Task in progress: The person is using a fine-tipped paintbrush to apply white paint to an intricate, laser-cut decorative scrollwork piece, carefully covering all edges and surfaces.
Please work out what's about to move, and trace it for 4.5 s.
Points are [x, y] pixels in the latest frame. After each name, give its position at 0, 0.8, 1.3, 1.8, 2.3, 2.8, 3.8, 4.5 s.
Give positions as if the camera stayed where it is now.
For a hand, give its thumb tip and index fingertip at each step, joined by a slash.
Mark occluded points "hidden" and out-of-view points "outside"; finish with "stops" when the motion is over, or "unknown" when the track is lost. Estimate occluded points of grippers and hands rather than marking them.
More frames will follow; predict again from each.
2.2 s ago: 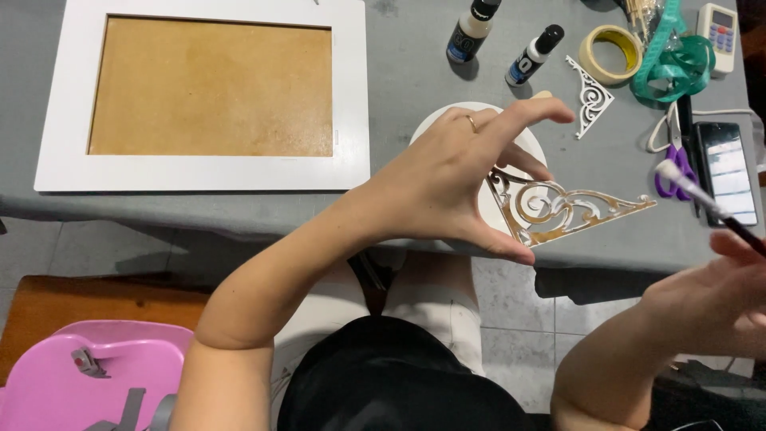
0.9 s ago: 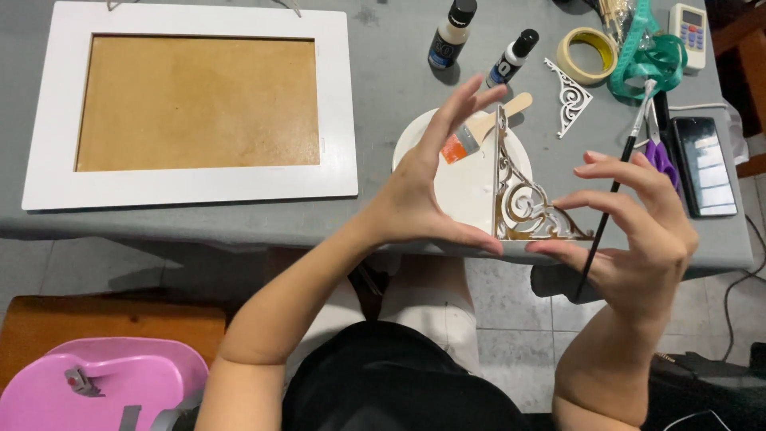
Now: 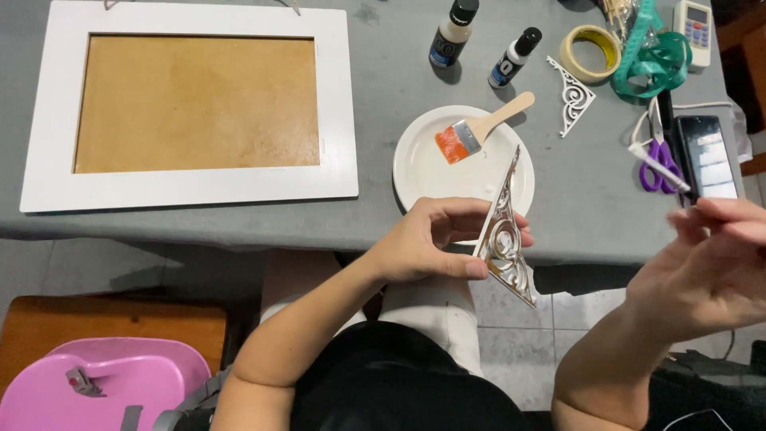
partly painted scrollwork corner piece: [504, 239] [508, 257] [510, 260] [506, 259] [504, 258] [505, 259] [495, 258] [495, 260]
thin black-handled paintbrush: [718, 213] [645, 251] [650, 262] [641, 265] [659, 276] [651, 255] [671, 259] [646, 261]
left hand: [490, 278]/[520, 225] [495, 300]/[526, 250] [498, 306]/[529, 255] [496, 301]/[523, 251] [494, 299]/[520, 246] [497, 301]/[522, 251] [482, 290]/[515, 247] [481, 292]/[514, 250]
right hand: [730, 232]/[720, 221] [642, 239]/[667, 246] [648, 239]/[644, 258] [623, 246]/[661, 260] [643, 261]/[667, 275] [633, 247]/[668, 256] [658, 258]/[693, 256] [616, 247]/[645, 262]

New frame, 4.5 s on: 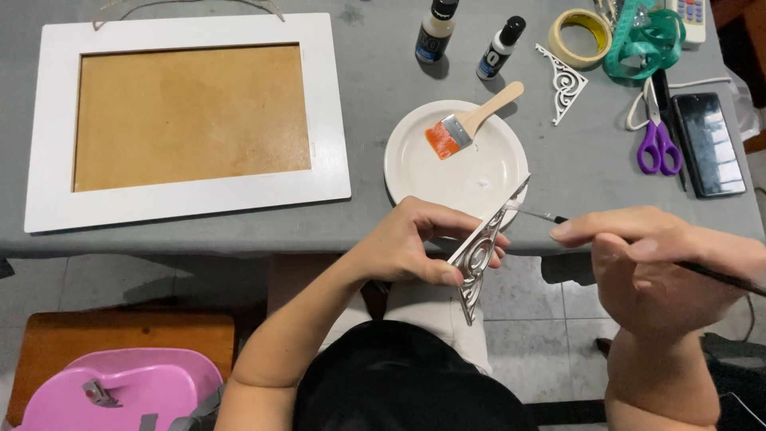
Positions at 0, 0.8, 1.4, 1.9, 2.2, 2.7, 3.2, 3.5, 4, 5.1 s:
partly painted scrollwork corner piece: [480, 253] [463, 254] [471, 264] [476, 268] [477, 269] [472, 268] [470, 264] [470, 266] [474, 264] [477, 257]
thin black-handled paintbrush: [628, 245] [684, 231] [658, 265] [658, 256] [641, 267] [645, 270] [653, 263] [626, 289] [627, 284] [611, 285]
left hand: [465, 285]/[500, 242] [426, 273]/[491, 251] [431, 297]/[490, 259] [453, 323]/[495, 260] [457, 324]/[495, 262] [445, 315]/[494, 257] [442, 302]/[492, 253] [445, 305]/[495, 254] [454, 313]/[496, 252] [460, 300]/[494, 246]
right hand: [598, 232]/[628, 246] [676, 213]/[712, 232] [644, 234]/[685, 261] [640, 226]/[684, 245] [626, 244]/[607, 251] [623, 247]/[608, 256] [634, 251]/[647, 254] [607, 296]/[576, 258] [601, 274]/[634, 282] [583, 272]/[619, 285]

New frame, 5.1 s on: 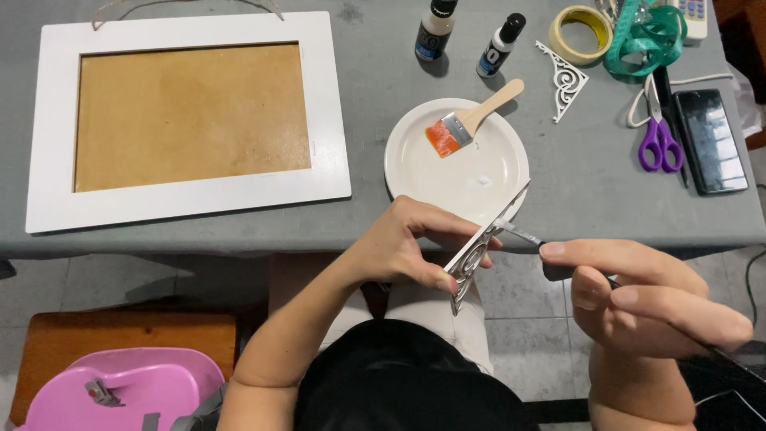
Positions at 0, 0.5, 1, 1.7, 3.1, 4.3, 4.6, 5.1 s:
partly painted scrollwork corner piece: [476, 254] [475, 257] [472, 249] [473, 248] [469, 249] [483, 210] [486, 210] [492, 214]
thin black-handled paintbrush: [610, 281] [622, 298] [559, 298] [567, 297] [607, 303] [614, 221] [627, 203] [651, 212]
left hand: [460, 296]/[494, 243] [459, 297]/[495, 247] [465, 276]/[491, 233] [467, 276]/[490, 240] [468, 277]/[486, 237] [477, 256]/[465, 182] [477, 257]/[468, 185] [478, 260]/[473, 190]
right hand: [583, 268]/[618, 281] [594, 280]/[575, 259] [535, 282]/[568, 307] [543, 293]/[583, 315] [578, 300]/[642, 316] [586, 218]/[651, 213] [604, 199]/[658, 201] [627, 210]/[684, 212]

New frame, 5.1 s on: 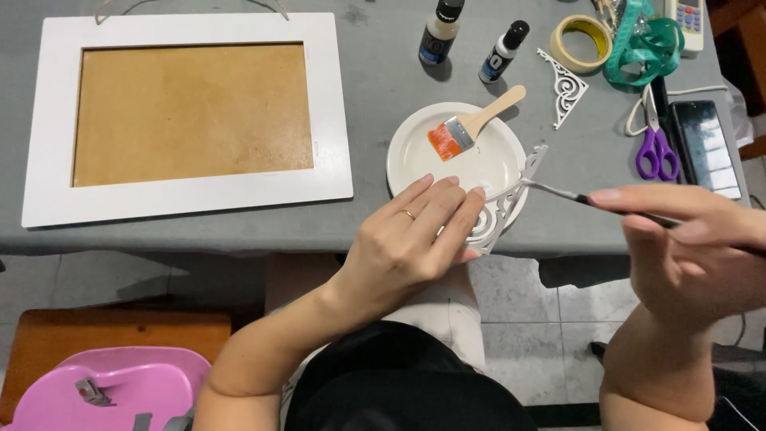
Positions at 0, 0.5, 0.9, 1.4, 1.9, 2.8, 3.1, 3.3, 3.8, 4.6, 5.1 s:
partly painted scrollwork corner piece: [497, 217] [488, 218] [482, 220] [482, 223] [429, 189] [429, 223] [432, 232] [437, 232] [452, 240] [455, 238] [458, 245]
thin black-handled paintbrush: [652, 218] [621, 220] [564, 168] [576, 176] [616, 205] [548, 220] [542, 215] [610, 230] [545, 325] [549, 309] [549, 318]
left hand: [483, 262]/[478, 193] [486, 260]/[482, 188] [479, 268]/[483, 195] [472, 268]/[483, 194] [430, 250]/[435, 168] [414, 273]/[446, 205] [414, 277]/[449, 210] [414, 275]/[450, 212] [427, 293]/[461, 229] [429, 285]/[458, 227] [430, 291]/[466, 237]
right hand: [629, 215]/[685, 219] [504, 288]/[544, 209] [486, 271]/[512, 181] [473, 285]/[516, 178] [587, 195]/[610, 200] [528, 207]/[542, 219] [526, 204]/[542, 216] [577, 211]/[584, 219] [532, 331]/[566, 343] [542, 294]/[552, 318] [527, 317]/[577, 333]

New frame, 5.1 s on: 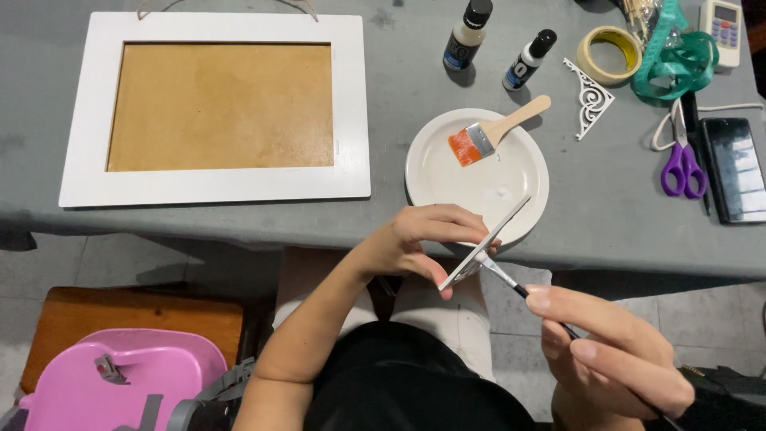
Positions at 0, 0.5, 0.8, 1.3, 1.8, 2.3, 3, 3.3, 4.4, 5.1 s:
partly painted scrollwork corner piece: [478, 253] [478, 252] [481, 255] [482, 252] [483, 254] [484, 255] [481, 247] [483, 248] [498, 218] [506, 221]
thin black-handled paintbrush: [570, 332] [558, 336] [584, 352] [563, 342] [566, 341] [576, 345] [540, 338] [557, 347] [558, 317] [564, 314]
left hand: [447, 296]/[487, 244] [448, 298]/[488, 243] [449, 300]/[488, 246] [451, 297]/[489, 243] [450, 298]/[488, 244] [452, 301]/[491, 247] [454, 290]/[489, 237] [453, 293]/[487, 238] [495, 251]/[475, 203] [495, 248]/[485, 206]
right hand: [547, 329]/[598, 349] [539, 340]/[583, 361] [559, 348]/[594, 363] [538, 343]/[588, 366] [545, 342]/[590, 361] [557, 344]/[602, 365] [529, 329]/[558, 357] [531, 330]/[568, 365] [536, 302]/[575, 336] [545, 301]/[573, 334]

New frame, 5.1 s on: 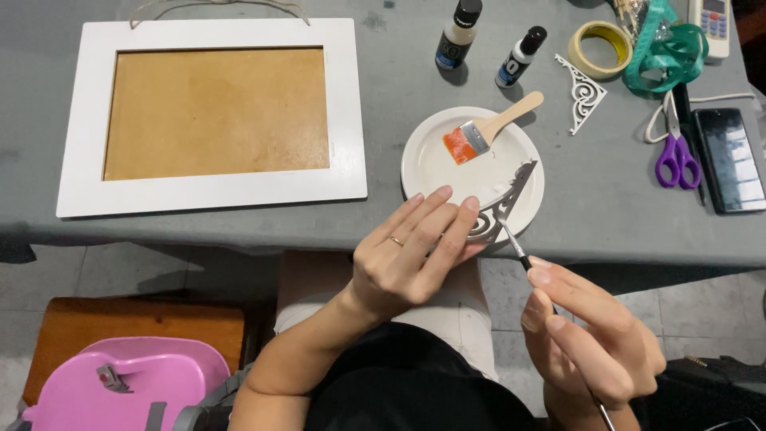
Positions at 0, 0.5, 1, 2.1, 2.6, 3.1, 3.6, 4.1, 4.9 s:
partly painted scrollwork corner piece: [493, 218] [495, 218] [483, 232] [494, 224] [496, 224] [470, 234] [472, 238] [468, 239] [485, 225]
thin black-handled paintbrush: [553, 309] [559, 324] [661, 270] [651, 257] [677, 253] [586, 328] [538, 327] [621, 301] [640, 295]
left hand: [484, 245]/[472, 204] [487, 241]/[473, 205] [487, 273]/[474, 209] [485, 257]/[484, 201] [489, 261]/[485, 203] [435, 268]/[499, 223] [439, 268]/[503, 223] [433, 263]/[494, 231] [462, 262]/[490, 212]
right hand: [535, 296]/[563, 328] [537, 308]/[572, 342] [656, 272]/[703, 278] [597, 240]/[629, 263] [636, 245]/[640, 267] [578, 325]/[615, 333] [517, 318]/[560, 353] [590, 287]/[655, 310] [613, 282]/[671, 295]

